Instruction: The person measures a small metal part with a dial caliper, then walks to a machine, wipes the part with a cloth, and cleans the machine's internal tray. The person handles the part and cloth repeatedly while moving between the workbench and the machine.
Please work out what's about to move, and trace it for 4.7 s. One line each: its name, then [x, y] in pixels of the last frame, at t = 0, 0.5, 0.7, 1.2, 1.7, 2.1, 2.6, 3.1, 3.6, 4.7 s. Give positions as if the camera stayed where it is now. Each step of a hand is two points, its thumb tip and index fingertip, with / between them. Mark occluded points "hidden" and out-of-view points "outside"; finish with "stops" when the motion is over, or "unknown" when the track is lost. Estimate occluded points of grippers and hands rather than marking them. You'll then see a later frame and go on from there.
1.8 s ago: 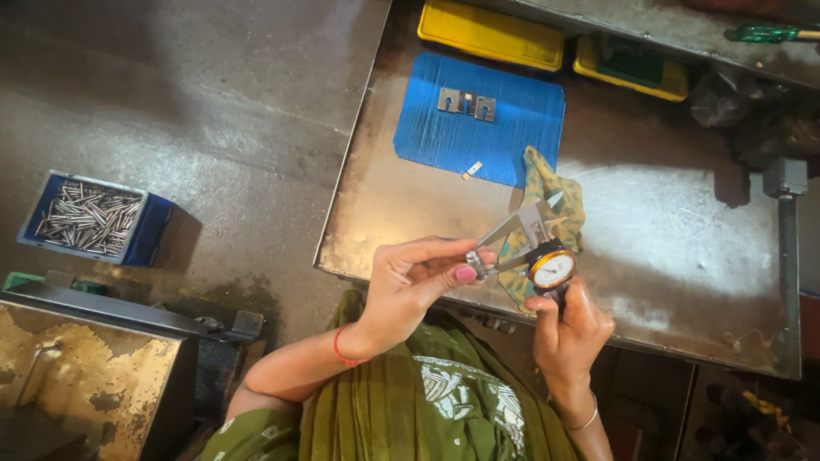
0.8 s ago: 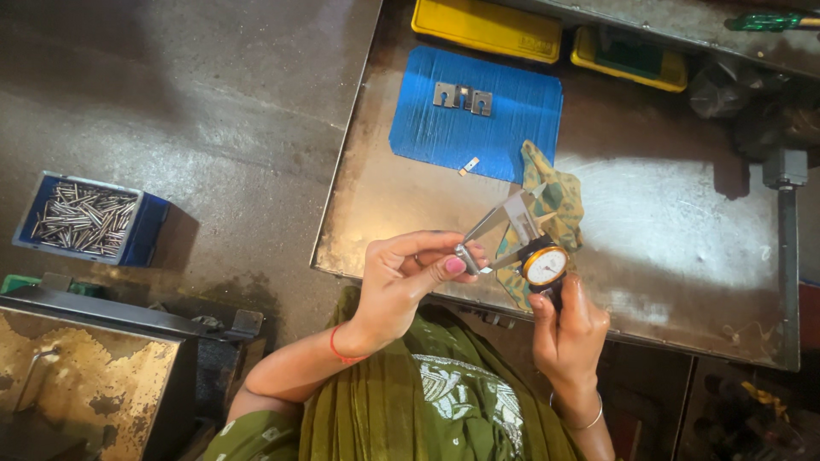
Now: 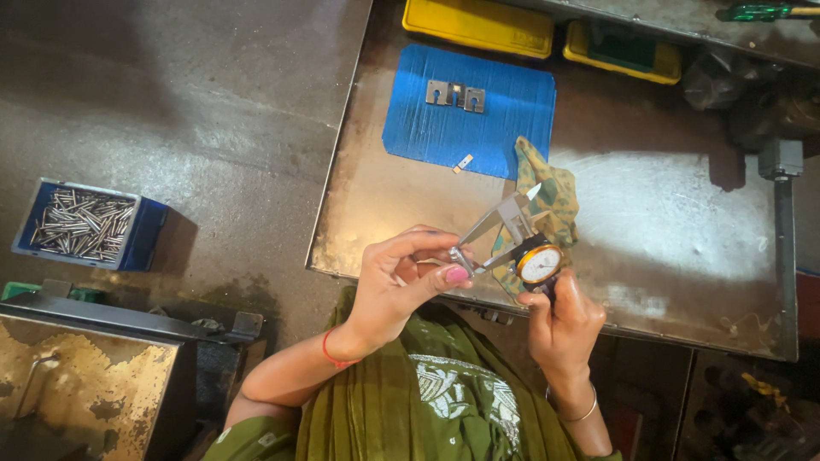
dial caliper: [532, 252] [532, 242] [533, 241] [541, 243] [544, 248] [549, 250] [543, 246] [544, 244] [544, 235] [479, 69]
small steel pin: [461, 261] [464, 251] [467, 249] [471, 253] [473, 258] [472, 260] [469, 261] [469, 259] [470, 246] [258, 222]
left hand: [455, 275]/[458, 241] [455, 260]/[460, 233] [455, 255]/[463, 227] [460, 258]/[468, 230] [463, 263]/[472, 235] [460, 263]/[472, 235] [456, 265]/[466, 238] [457, 263]/[467, 239] [460, 257]/[469, 227] [262, 226]/[251, 212]
right hand: [523, 283]/[549, 290] [523, 277]/[548, 281] [524, 275]/[549, 274] [530, 277]/[551, 278] [533, 277]/[553, 285] [545, 287]/[557, 275] [541, 277]/[564, 290] [536, 273]/[561, 284] [536, 266]/[560, 280] [490, 92]/[504, 90]

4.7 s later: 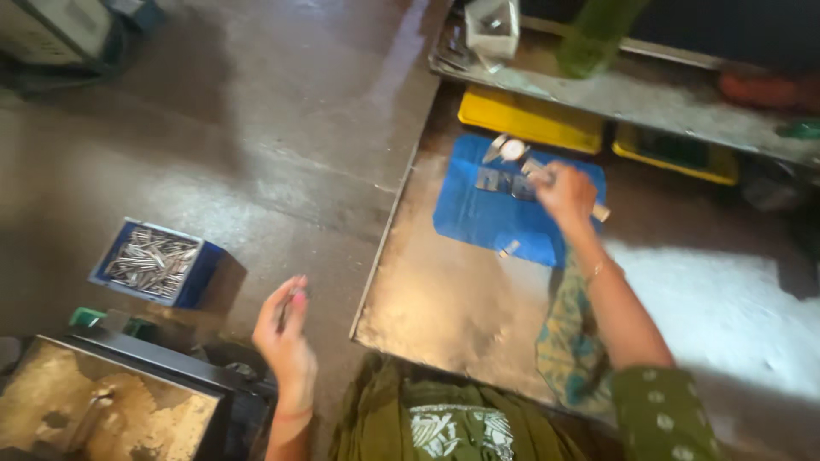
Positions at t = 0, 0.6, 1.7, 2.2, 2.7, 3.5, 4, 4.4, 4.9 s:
dial caliper: [518, 154] [490, 97] hidden hidden hidden hidden hidden hidden hidden
small steel pin: [297, 291] [265, 342] outside outside hidden hidden hidden outside outside
yellow and teal patterned cloth: [573, 336] [573, 336] [442, 432] hidden hidden hidden hidden hidden hidden
left hand: [301, 295]/[292, 280] [263, 345]/[253, 334] outside outside outside outside outside outside outside
right hand: [527, 174]/[542, 172] [511, 204]/[521, 179] [400, 281]/[398, 272] [342, 345]/[341, 332] outside outside outside outside outside

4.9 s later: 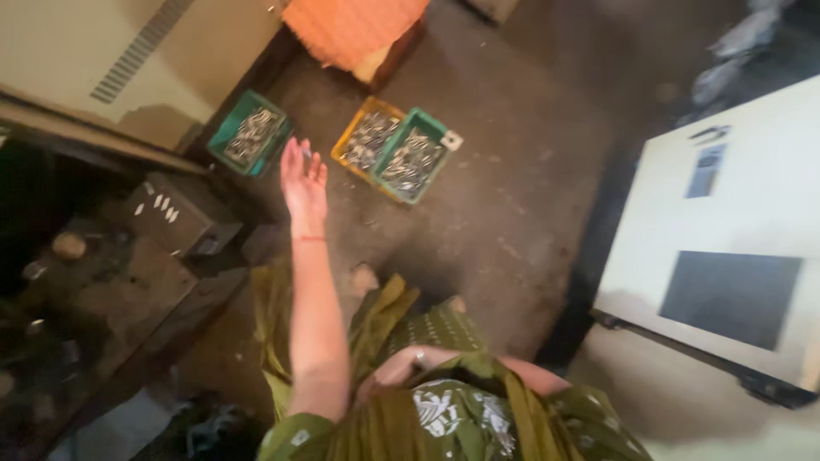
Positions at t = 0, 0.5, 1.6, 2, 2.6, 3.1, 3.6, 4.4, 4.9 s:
small steel pin: [305, 151] [261, 233] [255, 284] [245, 308] [260, 310] [255, 244] [347, 194] [388, 266] [404, 204]
square metal gauge with keyhole slot: hidden hidden hidden hidden hidden [400, 217] [387, 197] [400, 269] [414, 246]
small steel pin: [370, 229] [370, 229] [370, 229] [376, 223] [388, 211] [402, 196] hidden hidden hidden
left hand: [296, 148]/[291, 135] [252, 224]/[248, 212] [248, 281]/[244, 277] [234, 308]/[234, 303] [255, 308]/[251, 301] [248, 247]/[250, 235] [336, 195]/[351, 184] [377, 259]/[390, 257] [397, 206]/[416, 208]
right hand: [367, 385]/[356, 399] [443, 174]/[450, 176] [428, 193]/[423, 207] [362, 215]/[368, 218] [354, 230]/[361, 225] [394, 183]/[396, 180] [389, 202]/[388, 180] [407, 270]/[402, 243] [421, 253]/[431, 239]

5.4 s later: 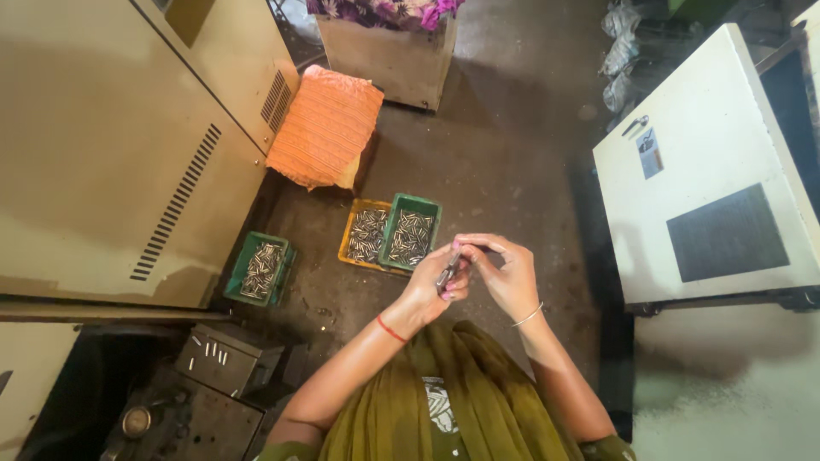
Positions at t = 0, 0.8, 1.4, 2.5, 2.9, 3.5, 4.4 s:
small steel pin: [455, 242] [481, 251] [515, 273] [519, 290] outside hidden hidden
square metal gauge with keyhole slot: [448, 273] [472, 249] [448, 231] [441, 259] [502, 300] outside outside
left hand: [453, 243]/[462, 258] [474, 206]/[476, 214] [454, 189]/[455, 198] [442, 212]/[442, 219] [517, 261]/[516, 270] outside outside
right hand: [465, 247]/[460, 234] [489, 255]/[490, 246] [511, 272]/[518, 264] [515, 296]/[509, 293] outside outside outside

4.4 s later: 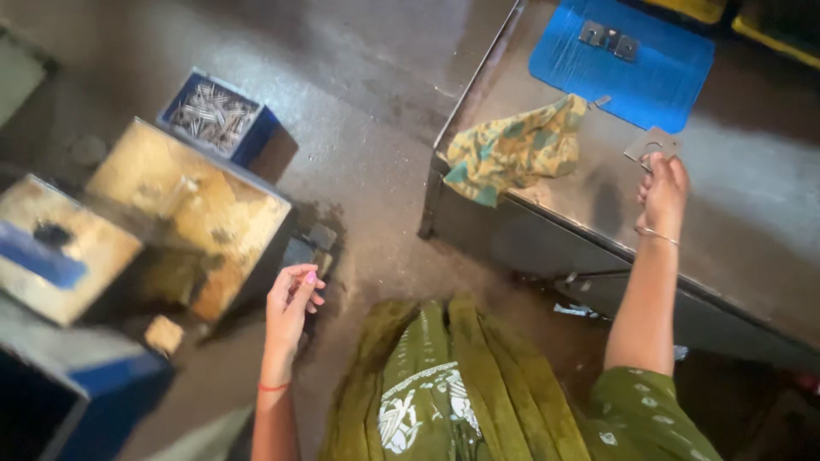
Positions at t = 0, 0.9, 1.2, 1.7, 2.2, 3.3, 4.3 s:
yellow and teal patterned cloth: [515, 150] [518, 153] outside outside outside outside outside
square metal gauge with keyhole slot: [652, 147] [590, 59] [590, 59] [590, 59] hidden hidden hidden
left hand: [311, 278]/[315, 270] [515, 146]/[515, 139] outside outside outside outside outside
right hand: [653, 155]/[645, 161] [602, 101]/[615, 100] [588, 102]/[585, 95] outside outside outside outside

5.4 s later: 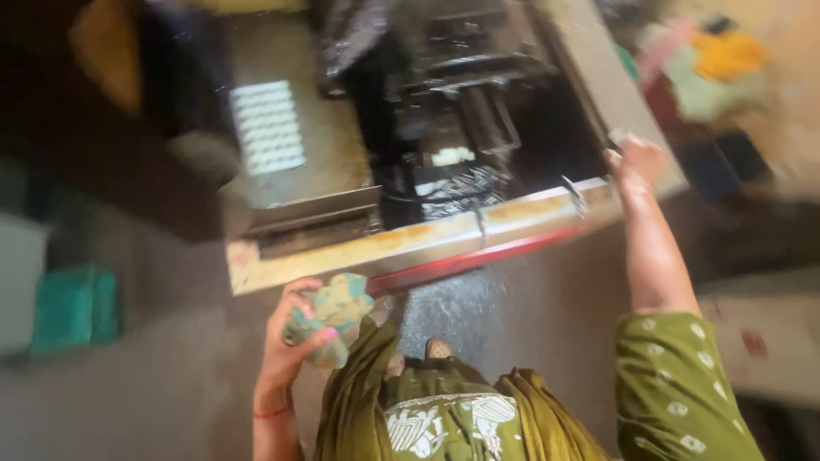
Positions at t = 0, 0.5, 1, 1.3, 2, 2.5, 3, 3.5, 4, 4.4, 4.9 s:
yellow and teal patterned cloth: [329, 316] [284, 364] [233, 449] [162, 443] outside outside outside outside hidden hidden hidden
dark notched metal gauge: [618, 138] [473, 221] [290, 325] [102, 420] outside outside outside outside hidden hidden hidden
left hand: [334, 334]/[311, 319] [267, 379]/[249, 373] [216, 410]/[238, 403] [90, 435]/[114, 420] outside outside outside outside unknown
right hand: [601, 152]/[624, 146] [615, 131]/[623, 131] [307, 318]/[299, 311] [71, 446]/[67, 428] outside outside outside outside unknown

